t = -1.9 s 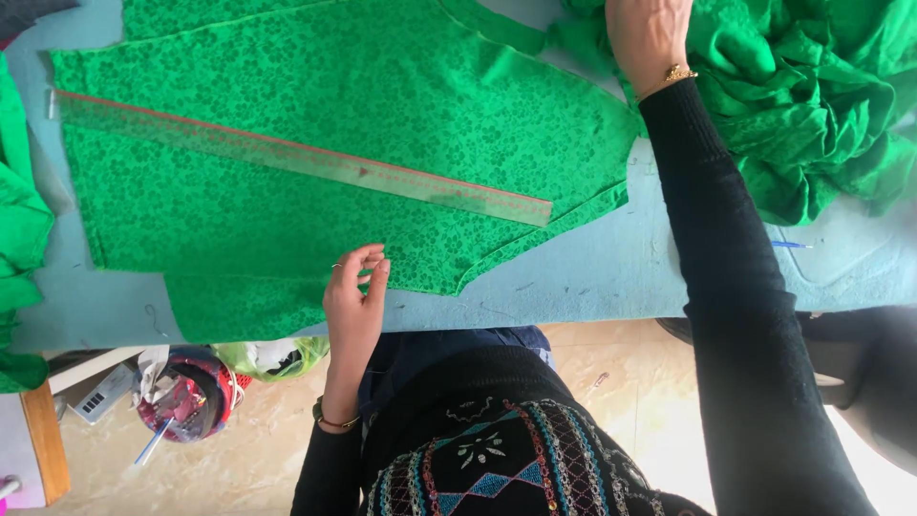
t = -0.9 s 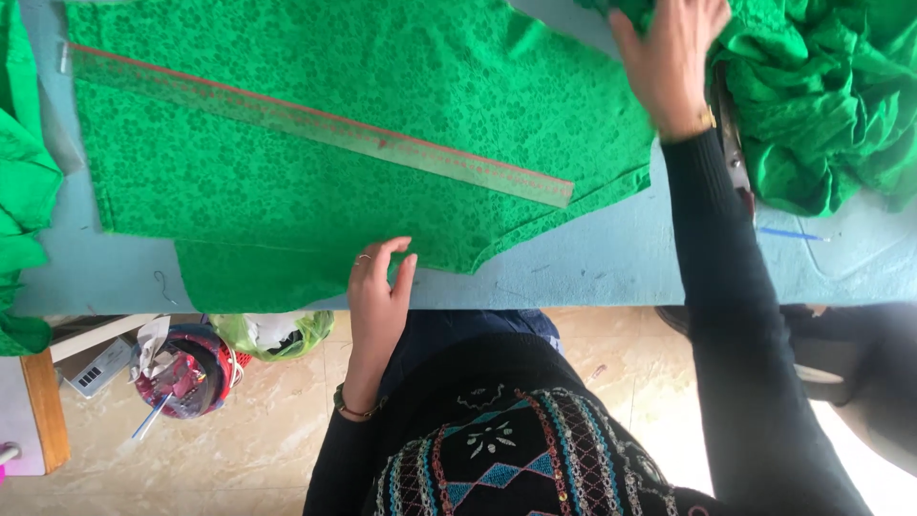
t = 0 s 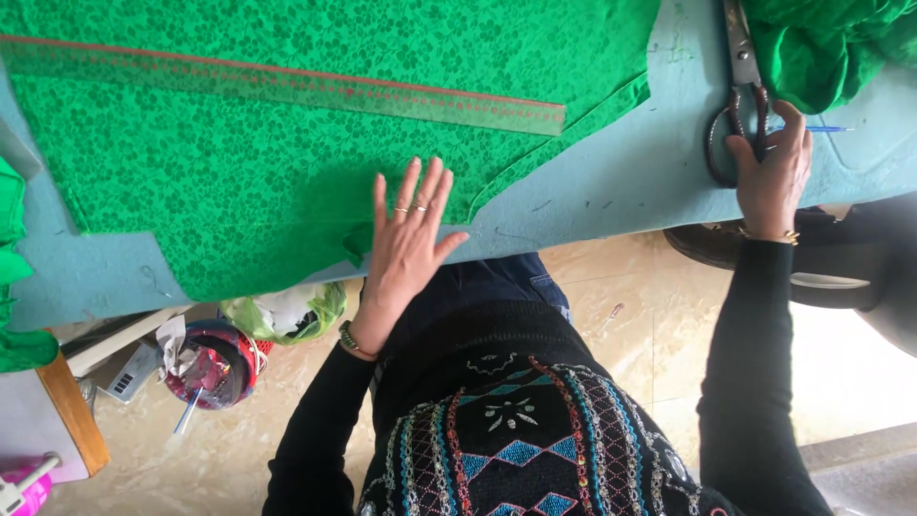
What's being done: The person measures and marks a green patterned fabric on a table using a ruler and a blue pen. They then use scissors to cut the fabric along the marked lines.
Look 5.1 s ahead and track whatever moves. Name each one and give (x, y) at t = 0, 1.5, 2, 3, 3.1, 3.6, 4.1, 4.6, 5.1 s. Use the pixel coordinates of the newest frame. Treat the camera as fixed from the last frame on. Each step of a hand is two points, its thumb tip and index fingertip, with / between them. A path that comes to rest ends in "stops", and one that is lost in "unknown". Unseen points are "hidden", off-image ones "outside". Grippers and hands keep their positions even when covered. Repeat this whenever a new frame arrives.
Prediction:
large tailor's scissors: (745, 79) (404, 364) (410, 353) (425, 332) (428, 330) (430, 330) (421, 329) (411, 328) (412, 307)
clear ruler with red edge: (279, 86) (301, 86) (306, 75) (298, 45) stops
flat green floral fabric piece: (315, 79) (315, 79) (315, 79) (315, 79) (308, 57) (309, 61) (308, 61) (314, 59) (335, 54)
left hand: (471, 234)/(449, 171) (391, 113)/(366, 72) (394, 107)/(374, 65) (438, 209)/(439, 195) (451, 224)/(453, 211) (457, 215)/(456, 211) (455, 213)/(454, 210) stops
right hand: (731, 140)/(773, 108) (392, 394)/(392, 348) (423, 390)/(380, 383) (425, 356)/(406, 337) (430, 357)/(410, 330) (428, 354)/(415, 326) (410, 344)/(414, 311) (406, 343)/(412, 303) (402, 325)/(410, 289)

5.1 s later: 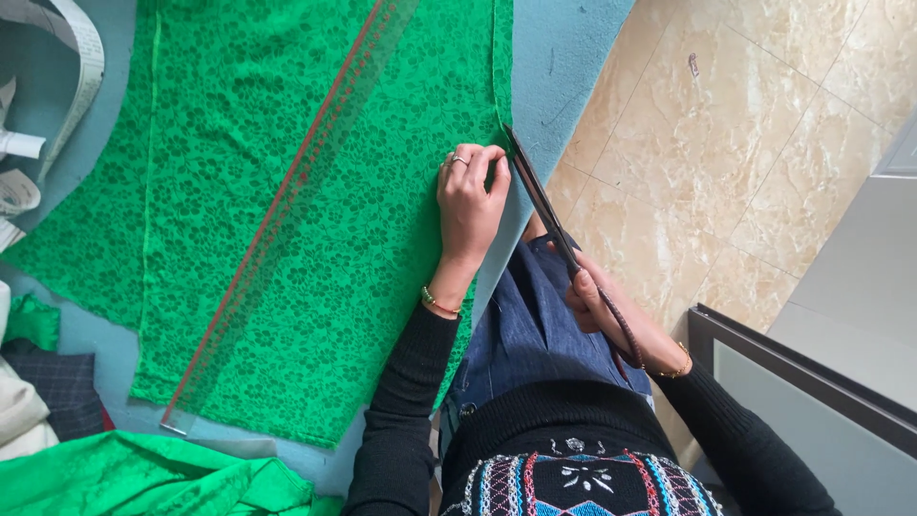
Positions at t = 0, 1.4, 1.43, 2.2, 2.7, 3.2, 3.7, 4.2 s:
large tailor's scissors: (567, 254) (548, 245) (547, 245) (527, 237) (516, 221) (509, 207) (501, 209) (500, 199)
left hand: (501, 158)/(502, 156) (494, 153)/(495, 151) (494, 153)/(495, 151) (488, 154)/(489, 152) (485, 152)/(486, 150) (479, 149)/(480, 147) stops
right hand: (579, 273)/(548, 245) (558, 266)/(526, 271) (558, 267)/(526, 272) (532, 259)/(502, 266) (517, 239)/(491, 249) (508, 221)/(483, 231) (494, 222)/(471, 233) (494, 211)/(469, 222)

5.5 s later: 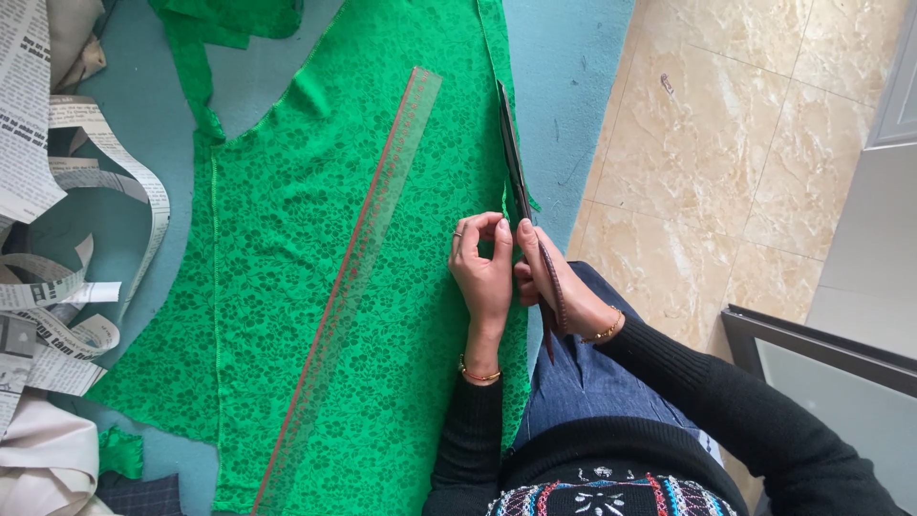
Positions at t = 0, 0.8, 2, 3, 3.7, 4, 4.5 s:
large tailor's scissors: (526, 214) (521, 209) (525, 175) (518, 148) (514, 136) (514, 130) (510, 121)
right hand: (518, 220)/(512, 251) (510, 215)/(499, 245) (517, 178)/(504, 208) (506, 150)/(498, 186) (500, 136)/(494, 174) (500, 129)/(495, 168) (498, 121)/(490, 160)

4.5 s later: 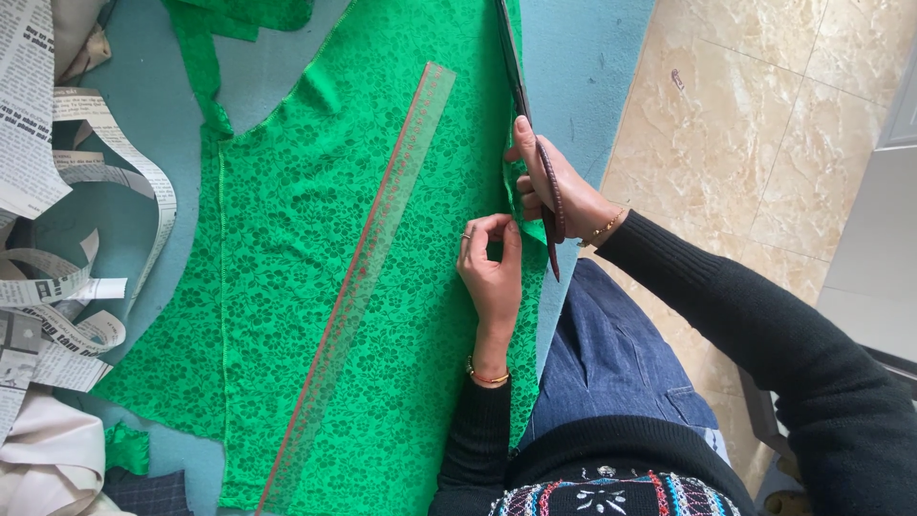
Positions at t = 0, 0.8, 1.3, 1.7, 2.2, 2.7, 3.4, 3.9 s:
large tailor's scissors: (526, 119) (516, 101) (589, 87) (661, 113) (652, 48) (563, 110) (395, 52) outside
flat green floral fabric piece: (371, 268) (370, 269) (371, 281) (355, 313) stops
left hand: (510, 221)/(510, 220) (509, 221)/(510, 219) (528, 220)/(525, 218) (530, 218)/(527, 222) (543, 234)/(537, 233) (509, 269)/(501, 273) (348, 148)/(314, 164) (308, 107)/(267, 139)
right hand: (514, 119)/(503, 159) (507, 103)/(497, 147) (599, 84)/(563, 131) (673, 116)/(636, 139) (678, 82)/(645, 83) (596, 129)/(558, 124) (423, 30)/(459, 55) outside

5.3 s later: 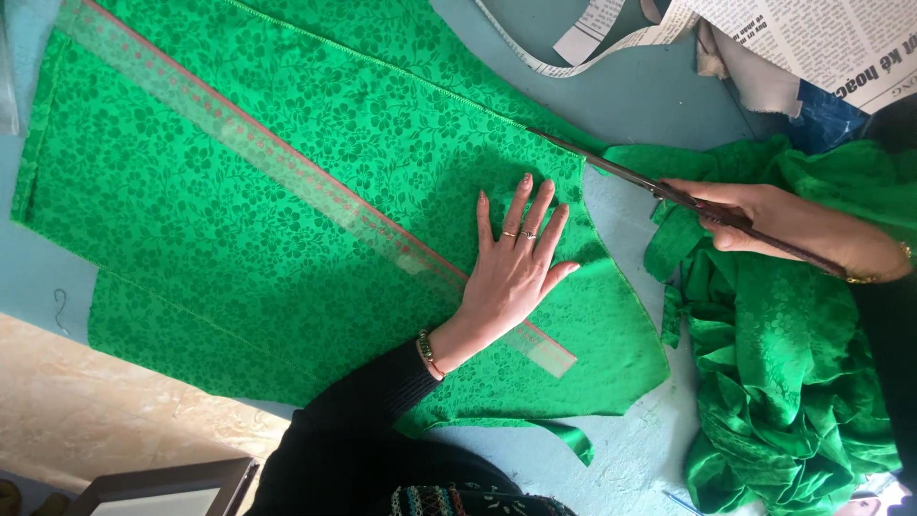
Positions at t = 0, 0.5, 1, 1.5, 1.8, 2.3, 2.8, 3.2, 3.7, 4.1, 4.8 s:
large tailor's scissors: (673, 195) (676, 199) (657, 192) (645, 192) (636, 187) (616, 187) (597, 183) (588, 189) (575, 190) (574, 195) (552, 192)
right hand: (701, 233)/(657, 187) (709, 230)/(666, 187) (680, 219)/(643, 182) (667, 231)/(636, 182) (656, 227)/(623, 176) (640, 227)/(604, 180) (620, 229)/(591, 182) (608, 226)/(579, 187) (596, 229)/(567, 193) (583, 224)/(572, 184) (554, 220)/(549, 175)

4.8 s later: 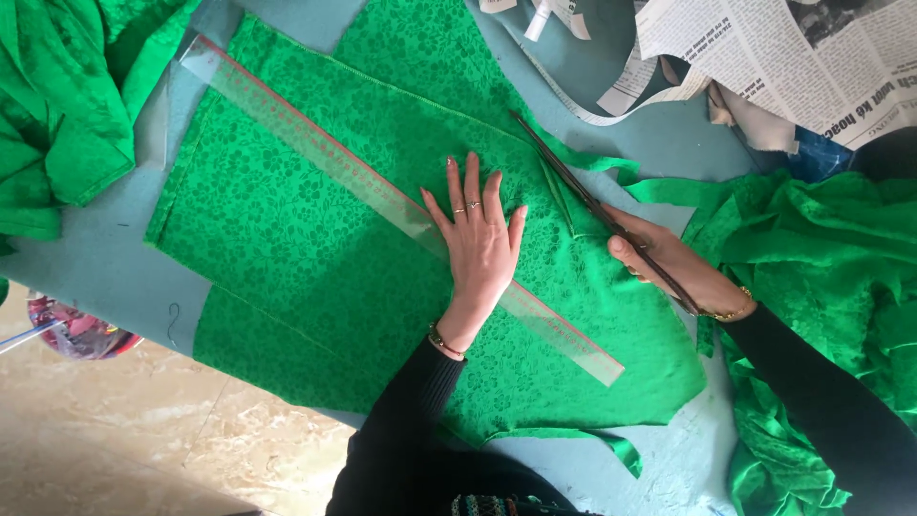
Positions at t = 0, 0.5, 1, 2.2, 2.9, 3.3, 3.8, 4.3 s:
large tailor's scissors: (602, 214) (595, 213) (573, 194) (536, 143) (522, 121) (515, 109) (503, 96) (493, 83)
right hand: (608, 235)/(596, 200) (603, 233)/(589, 204) (577, 211)/(569, 181) (530, 160)/(529, 138) (506, 129)/(514, 118) (506, 123)/(511, 115) (495, 112)/(501, 102) (484, 97)/(491, 93)

